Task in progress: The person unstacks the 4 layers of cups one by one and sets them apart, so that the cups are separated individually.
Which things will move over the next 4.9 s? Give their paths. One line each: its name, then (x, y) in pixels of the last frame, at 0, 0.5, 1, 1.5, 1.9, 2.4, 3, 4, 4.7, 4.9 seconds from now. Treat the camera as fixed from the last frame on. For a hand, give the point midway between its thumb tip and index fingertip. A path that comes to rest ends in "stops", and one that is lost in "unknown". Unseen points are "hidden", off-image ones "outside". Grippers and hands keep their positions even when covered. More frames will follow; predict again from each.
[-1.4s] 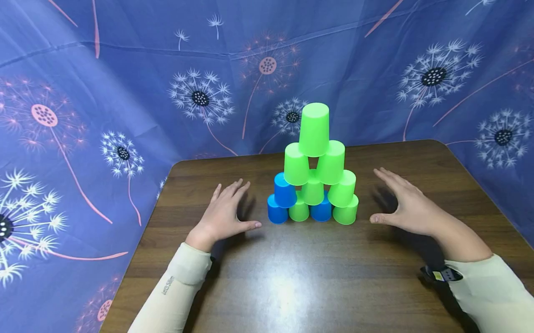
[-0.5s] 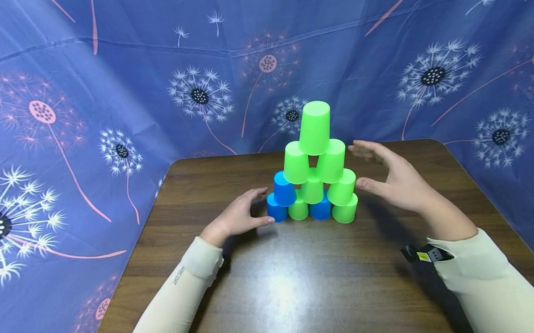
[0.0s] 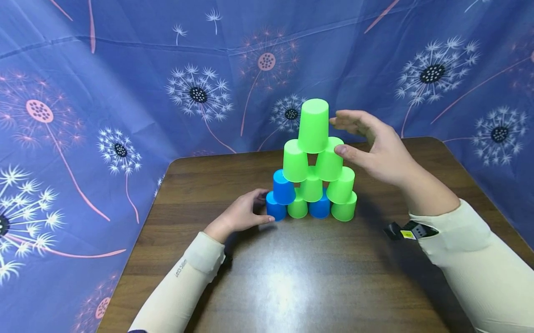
green plastic cup: (314, 126) (314, 126) (313, 125) (320, 116) (361, 108) (401, 117) (421, 135) (436, 152) stops
right hand: (342, 130) (329, 119) (320, 127) (324, 119) (365, 111) (406, 119) (428, 135) (447, 152) (446, 154) (452, 145)

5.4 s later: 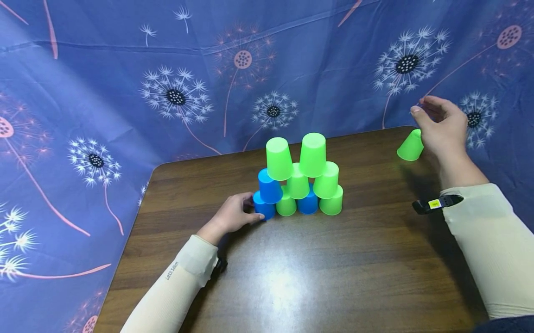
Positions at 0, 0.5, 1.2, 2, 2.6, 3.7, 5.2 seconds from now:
green plastic cup: (313, 154) (313, 154) (313, 154) (312, 155) (325, 145) (391, 136) (414, 157)
right hand: (429, 101) (381, 109) (335, 137) (315, 146) (331, 136) (402, 126) (425, 147)

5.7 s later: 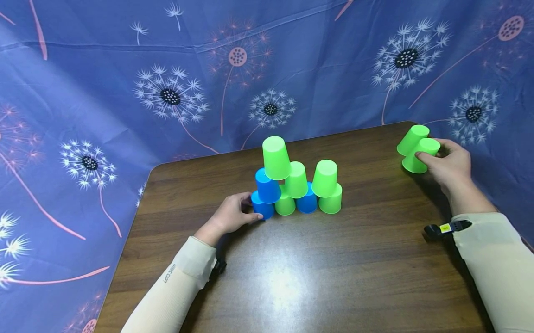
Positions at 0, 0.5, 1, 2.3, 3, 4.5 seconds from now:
right hand: (430, 146) (435, 148) (439, 147) (346, 126) (294, 144) (282, 146)

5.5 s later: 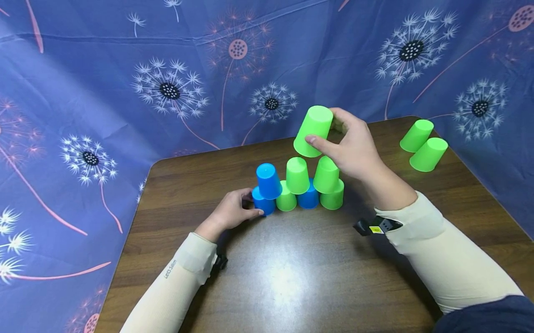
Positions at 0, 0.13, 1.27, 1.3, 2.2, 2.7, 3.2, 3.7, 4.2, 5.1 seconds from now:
green plastic cup: (313, 131) (320, 129) (359, 123) (359, 124) (376, 130) (381, 136) stops
right hand: (317, 125) (323, 123) (364, 118) (365, 118) (383, 124) (389, 130) (394, 131) (393, 134) (394, 132) (370, 125)

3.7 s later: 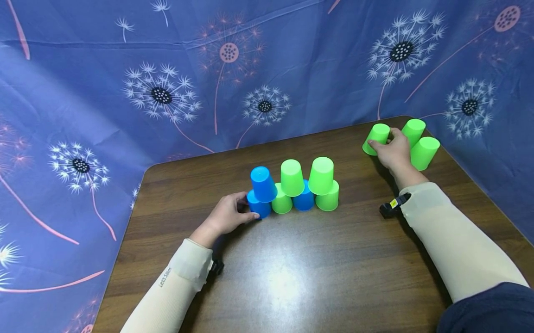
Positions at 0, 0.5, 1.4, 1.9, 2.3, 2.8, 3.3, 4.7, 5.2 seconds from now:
green plastic cup: (321, 176) (321, 176) (321, 176) (321, 176) (321, 174) (321, 172) (330, 162) (364, 151) (380, 150)
right hand: (385, 134) (387, 132) (362, 126) (327, 162) (321, 175) (322, 172) (331, 160) (366, 148) (386, 145)

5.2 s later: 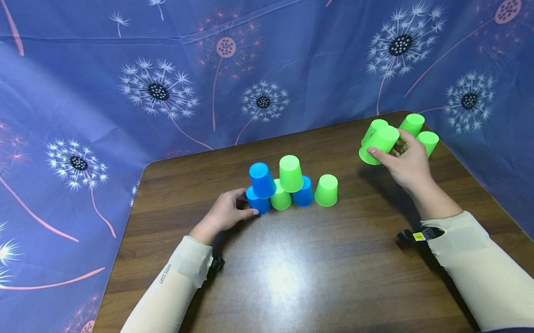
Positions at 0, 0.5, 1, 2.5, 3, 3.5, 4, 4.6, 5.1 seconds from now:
green plastic cup: (379, 145) (388, 144) (388, 146) (389, 153) stops
right hand: (385, 140) (395, 138) (397, 140) (397, 147) (397, 148) (401, 135) (388, 127) (331, 151) (305, 164)

